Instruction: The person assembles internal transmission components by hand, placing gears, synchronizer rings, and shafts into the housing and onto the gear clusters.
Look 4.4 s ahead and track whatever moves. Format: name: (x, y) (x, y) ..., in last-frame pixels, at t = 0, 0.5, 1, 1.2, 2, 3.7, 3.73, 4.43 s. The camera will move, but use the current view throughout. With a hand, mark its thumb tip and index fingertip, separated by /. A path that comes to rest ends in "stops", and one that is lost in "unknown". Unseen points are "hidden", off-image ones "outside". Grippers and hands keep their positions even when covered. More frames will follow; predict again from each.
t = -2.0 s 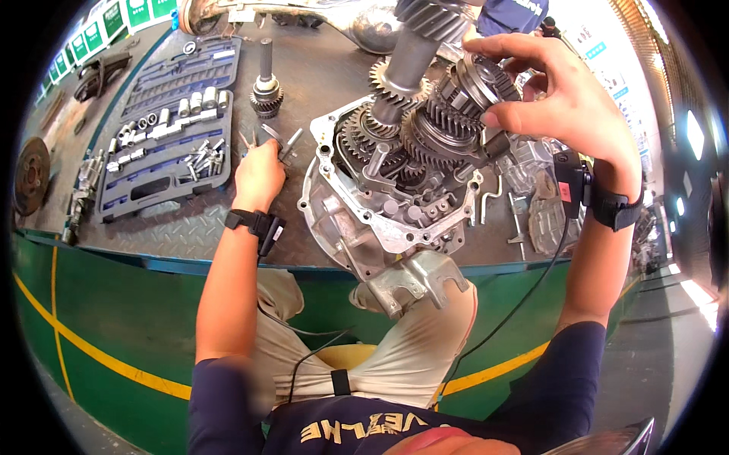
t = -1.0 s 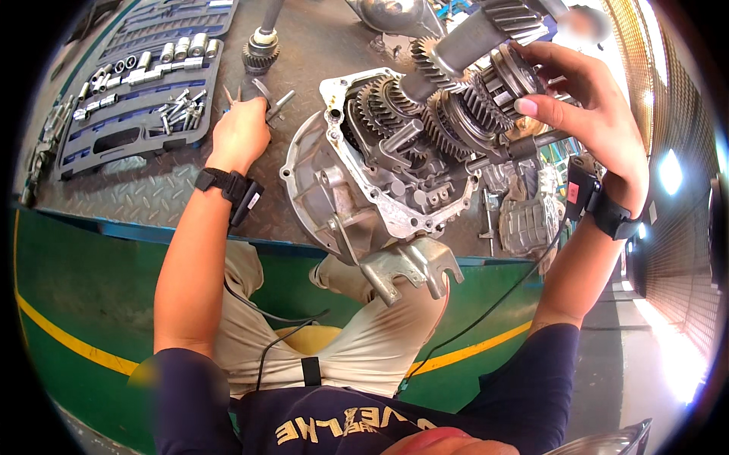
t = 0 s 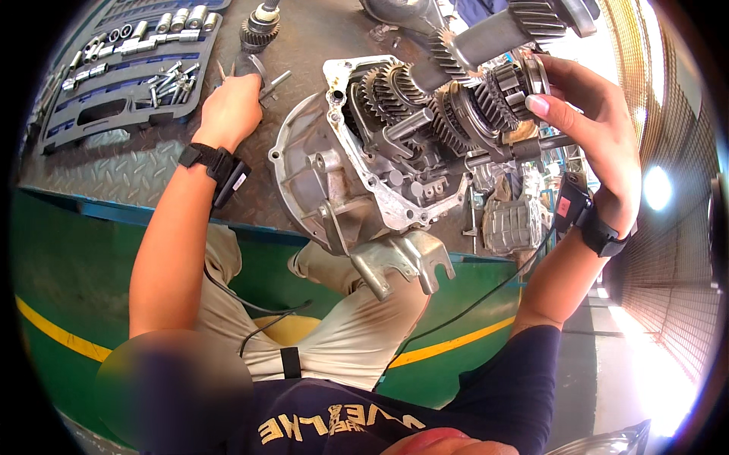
steel synchronizer sleeve ring with inner teeth: (534, 86) (526, 80) (565, 75) (550, 84) (519, 78) (558, 69) (560, 70) (569, 75)
left hand: (248, 103)/(249, 93) (245, 101)/(247, 97) (257, 98)/(255, 80) (407, 67)/(408, 36) (493, 85)/(505, 57) (528, 61)/(540, 31) (527, 61)/(540, 31) (535, 64)/(556, 37)
right hand: (535, 103)/(531, 67) (533, 105)/(535, 53) (583, 103)/(584, 74) (558, 111)/(561, 81) (520, 108)/(533, 76) (558, 129)/(572, 81) (558, 130)/(574, 83) (549, 133)/(580, 97)

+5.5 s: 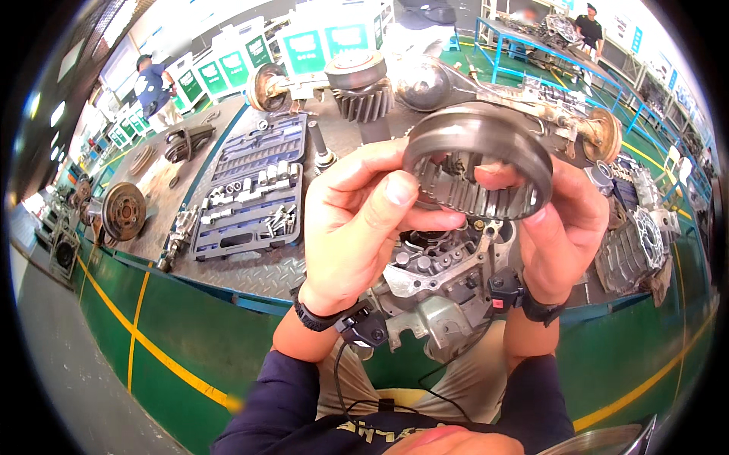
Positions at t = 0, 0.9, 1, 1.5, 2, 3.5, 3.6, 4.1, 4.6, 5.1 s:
steel synchronizer sleeve ring with inner teeth: (477, 163) (463, 163) (440, 150) (374, 118) (418, 133) (391, 113) (420, 131) (430, 109) (406, 108) (443, 132)
left hand: (396, 181)/(419, 146) (398, 199)/(411, 150) (371, 187)/(385, 127) (312, 172)/(318, 108) (366, 155)/(375, 118) (372, 168)/(368, 140) (384, 177)/(383, 147) (389, 154)/(392, 112) (326, 125)/(366, 101) (354, 133)/(419, 129)
right hand: (529, 201)/(514, 136) (532, 188)/(509, 125) (531, 180)/(503, 110) (540, 163)/(522, 110) (484, 175)/(485, 125) (488, 152)/(486, 101) (490, 153)/(490, 100) (492, 151)/(486, 91) (503, 174)/(483, 106) (470, 195)/(506, 110)

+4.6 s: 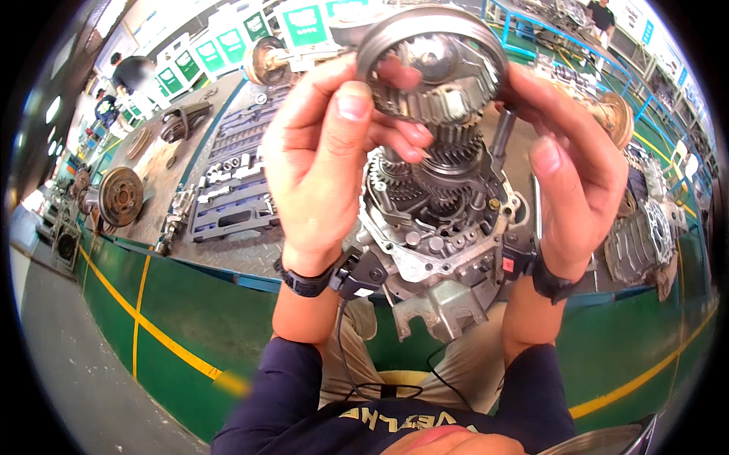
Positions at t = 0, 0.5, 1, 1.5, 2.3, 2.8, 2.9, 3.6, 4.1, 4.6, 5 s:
steel synchronizer sleeve ring with inner teeth: (432, 66) (476, 97) (513, 105) (523, 116) (504, 154) (548, 49) (562, 31) (472, 84) (455, 111) (459, 106) (455, 105)
left hand: (333, 82)/(381, 59) (368, 94)/(444, 92) (414, 124)/(486, 141) (448, 148)/(508, 163) (486, 256)/(471, 158) (569, 50)/(507, 86) outside/(524, 65) (449, 131)/(444, 69) (429, 146)/(424, 102) stops
right hand: (543, 151)/(519, 72) (506, 173)/(552, 78) (537, 200)/(560, 44) (589, 206)/(551, 40) (544, 269)/(549, 80) (550, 61)/outside (561, 23)/outside (455, 49)/(434, 40) (439, 73)/(436, 79) (446, 69)/(443, 77) (442, 70)/(440, 74)

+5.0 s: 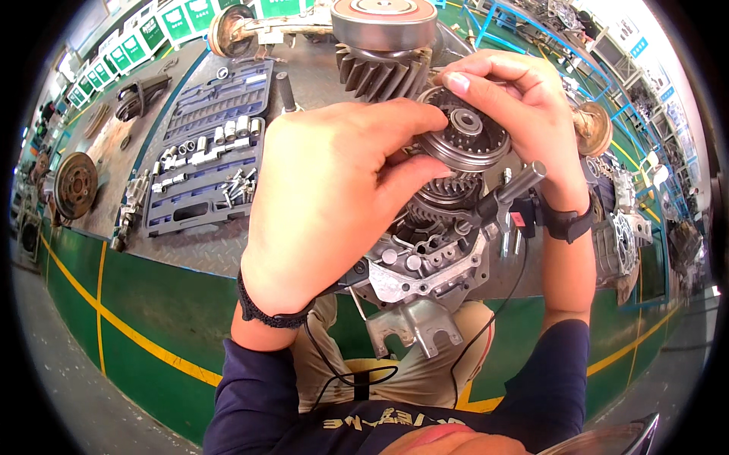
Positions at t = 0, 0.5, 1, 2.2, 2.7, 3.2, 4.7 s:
left hand: (421, 169)/(429, 121) (411, 165)/(424, 121) (417, 163)/(422, 121) (374, 129)/(330, 51) (413, 162)/(396, 57) (417, 159)/(404, 51) (421, 150)/(415, 62)
right hand: (454, 83)/(447, 84) (463, 89)/(454, 87) (457, 78)/(442, 83) (468, 176)/(474, 90) (453, 179)/(476, 92) (452, 183)/(486, 96) (450, 180)/(492, 107)

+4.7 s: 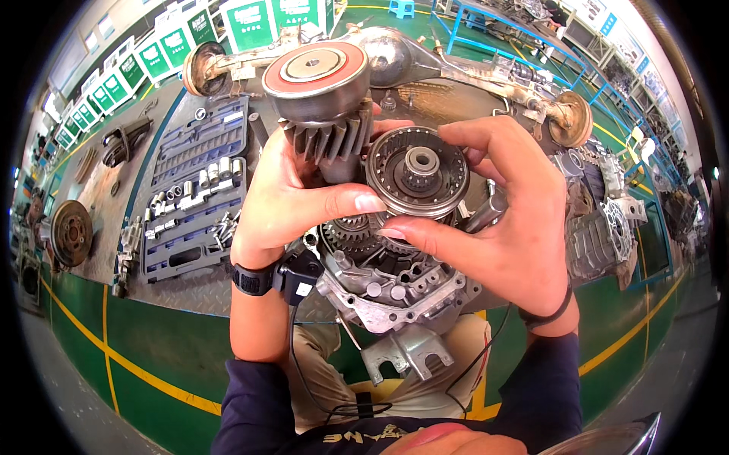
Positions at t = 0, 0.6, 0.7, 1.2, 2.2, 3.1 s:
left hand: (380, 197)/(369, 99) (383, 194)/(379, 106) (383, 192)/(379, 109) (376, 172)/(385, 113) (372, 180)/(367, 101) (377, 179)/(379, 118)
right hand: (416, 217)/(450, 136) (418, 213)/(449, 133) (419, 216)/(451, 133) (420, 219)/(453, 132) (419, 221)/(451, 132) (419, 228)/(444, 151)

